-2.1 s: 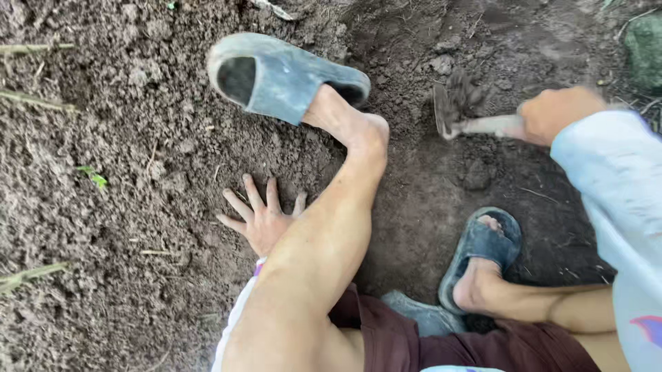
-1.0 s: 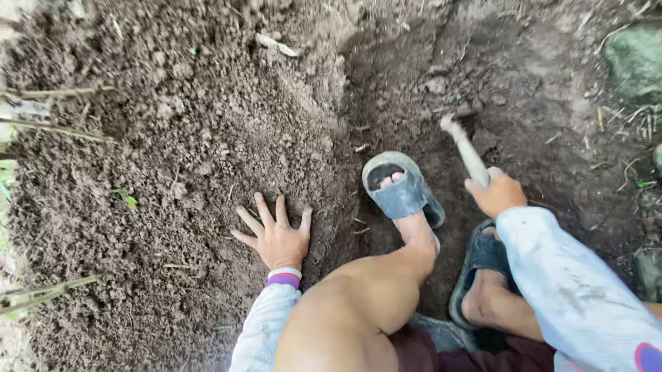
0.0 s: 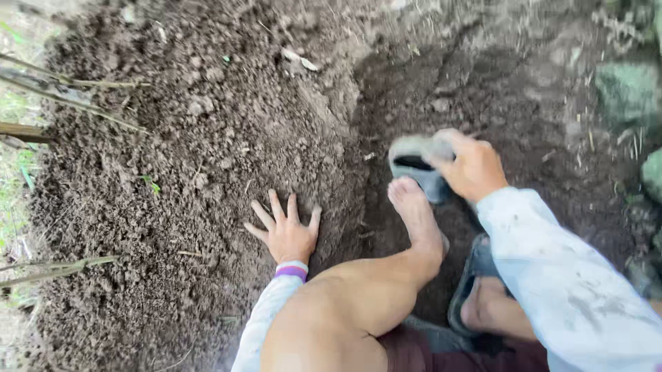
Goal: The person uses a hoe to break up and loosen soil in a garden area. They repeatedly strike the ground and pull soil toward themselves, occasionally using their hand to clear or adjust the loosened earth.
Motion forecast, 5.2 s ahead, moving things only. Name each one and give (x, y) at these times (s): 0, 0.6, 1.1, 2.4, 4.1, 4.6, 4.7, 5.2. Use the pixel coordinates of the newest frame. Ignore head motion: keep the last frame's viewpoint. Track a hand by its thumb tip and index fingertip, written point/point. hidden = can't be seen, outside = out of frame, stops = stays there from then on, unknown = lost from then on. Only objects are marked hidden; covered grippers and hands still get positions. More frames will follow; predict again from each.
short hoe with wooden handle: hidden (477, 188) (465, 179) (470, 144) (328, 88) (187, 185) (210, 88) (480, 200)
left hand: (317, 214)/(291, 198) (319, 217)/(291, 202) (316, 218)/(288, 203) (411, 141)/(380, 122) (213, 115)/(242, 91) (292, 259)/(323, 222) (335, 239)/(365, 220) (396, 215)/(407, 227)
right hand: (434, 160)/(439, 139) (393, 220)/(412, 202) (472, 214)/(487, 207) (453, 163)/(447, 173) (362, 133)/(362, 149) (253, 238)/(270, 224) (354, 182)/(361, 179) (466, 213)/(459, 224)

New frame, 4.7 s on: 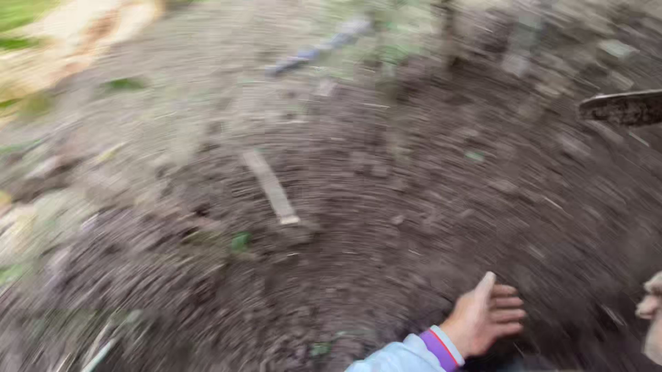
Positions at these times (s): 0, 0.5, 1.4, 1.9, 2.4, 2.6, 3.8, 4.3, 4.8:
short hoe with wooden handle: (631, 109) outside (612, 336) (626, 329) (651, 340) (600, 316) (657, 369) (597, 351) outside
left hand: (487, 273)/(513, 290) (506, 319)/(495, 337) (499, 303)/(498, 335) (493, 306)/(492, 337) (493, 305)/(494, 338) (493, 304)/(492, 337) (489, 304)/(495, 338) (500, 300)/(503, 347) (520, 301)/(534, 320)
right hand: (643, 253)/(634, 257) outside (588, 331)/(586, 338) (604, 334)/(602, 341) (601, 334)/(596, 342) (577, 321)/(578, 331) (621, 366)/outside (574, 355)/(567, 365) outside

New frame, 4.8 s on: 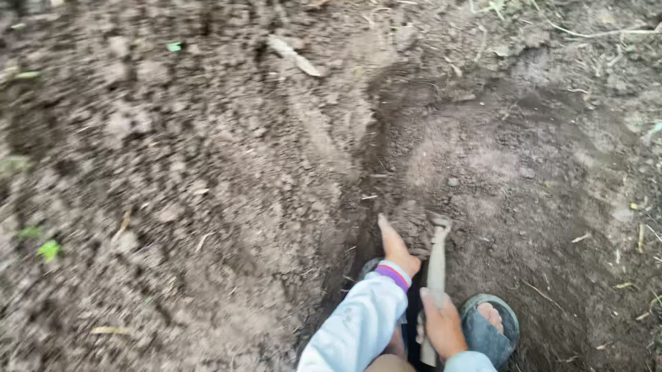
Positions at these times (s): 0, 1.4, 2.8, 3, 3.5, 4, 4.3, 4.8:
short hoe with wooden handle: (437, 267) (433, 258) (478, 185) (455, 202) (488, 258) (476, 202) (473, 191) (420, 222)
left hand: (381, 215)/(406, 212) (260, 255)/(214, 243) (267, 262)/(215, 252) (264, 267)/(214, 255) (407, 229)/(392, 219) (385, 193)/(384, 207) (380, 185)/(390, 209) (370, 175)/(391, 201)
right hand: (429, 293)/(425, 300) (459, 267)/(471, 250) (498, 193)/(513, 171) (493, 224)/(514, 210) (465, 260)/(446, 264) (463, 221)/(447, 229) (455, 210)/(433, 220) (411, 239)/(404, 255)

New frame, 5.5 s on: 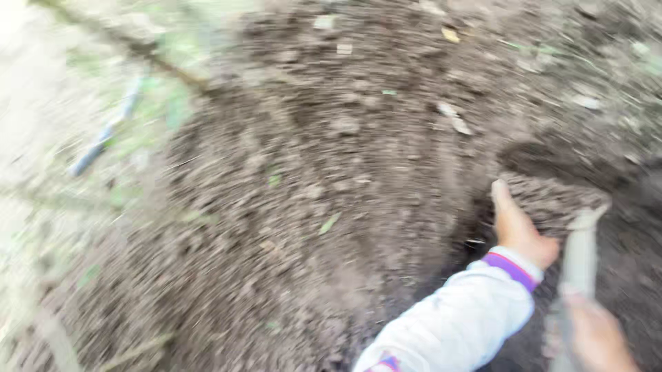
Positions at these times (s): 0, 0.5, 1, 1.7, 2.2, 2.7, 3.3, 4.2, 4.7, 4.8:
short hoe with wooden handle: (579, 258) (85, 254) (570, 250) outside outside outside (659, 303) outside outside outside
left hand: (500, 183)/(537, 174) (107, 293)/(153, 231) (363, 279)/(351, 261) (407, 266)/(389, 232) (406, 263)/(385, 230) stops
right hand: (569, 298)/(558, 315) (133, 303)/(171, 294) (532, 307)/(538, 311) outside outside outside (644, 317)/(638, 336) (650, 328)/outside outside outside

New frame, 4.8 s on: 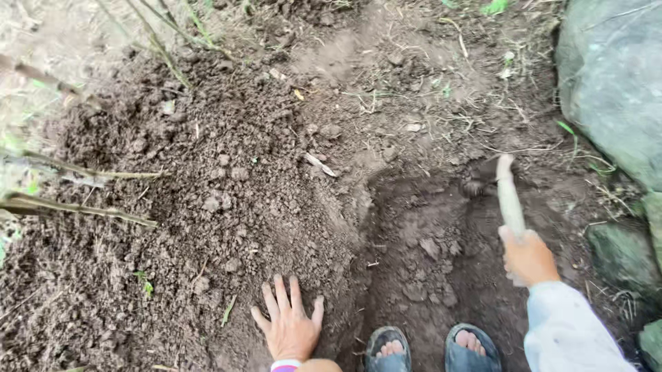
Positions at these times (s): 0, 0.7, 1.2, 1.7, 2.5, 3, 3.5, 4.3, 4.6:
short hoe with wooden handle: (509, 199) (589, 165) (556, 180) (554, 195) (497, 169) (500, 180) (512, 181) (458, 185) (533, 126)
right hand: (504, 221)/(511, 236) (530, 226)/(531, 233) (514, 229)/(523, 239) (513, 235)/(525, 244) (492, 209)/(495, 226) (489, 221)/(497, 236) (495, 226)/(497, 239) (461, 211)/(480, 216) (496, 192)/(496, 197)

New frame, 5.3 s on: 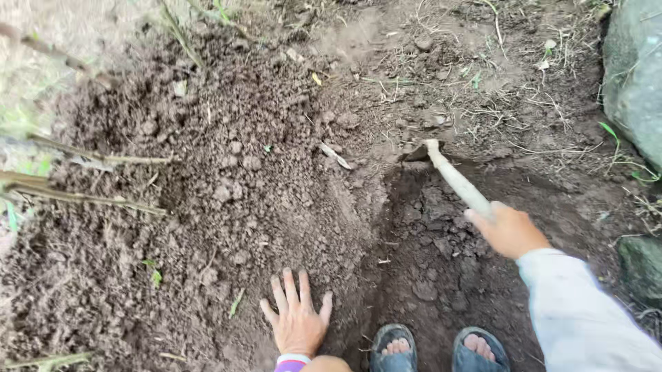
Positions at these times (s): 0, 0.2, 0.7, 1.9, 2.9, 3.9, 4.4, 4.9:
short hoe with wooden handle: (457, 182) (499, 123) (502, 131) (508, 173) (531, 174) (523, 177) (496, 181) (524, 168)
left hand: (327, 292)/(299, 266) (327, 294)/(299, 270) (325, 291)/(297, 267) (321, 293)/(291, 267) (318, 294)/(287, 268) stops
right hand: (470, 210)/(492, 213) (483, 189)/(493, 195) (480, 198)/(489, 204) (499, 224)/(514, 227) (496, 223)/(510, 225) (483, 226)/(486, 230) (463, 239)/(469, 238) (489, 231)/(498, 235)

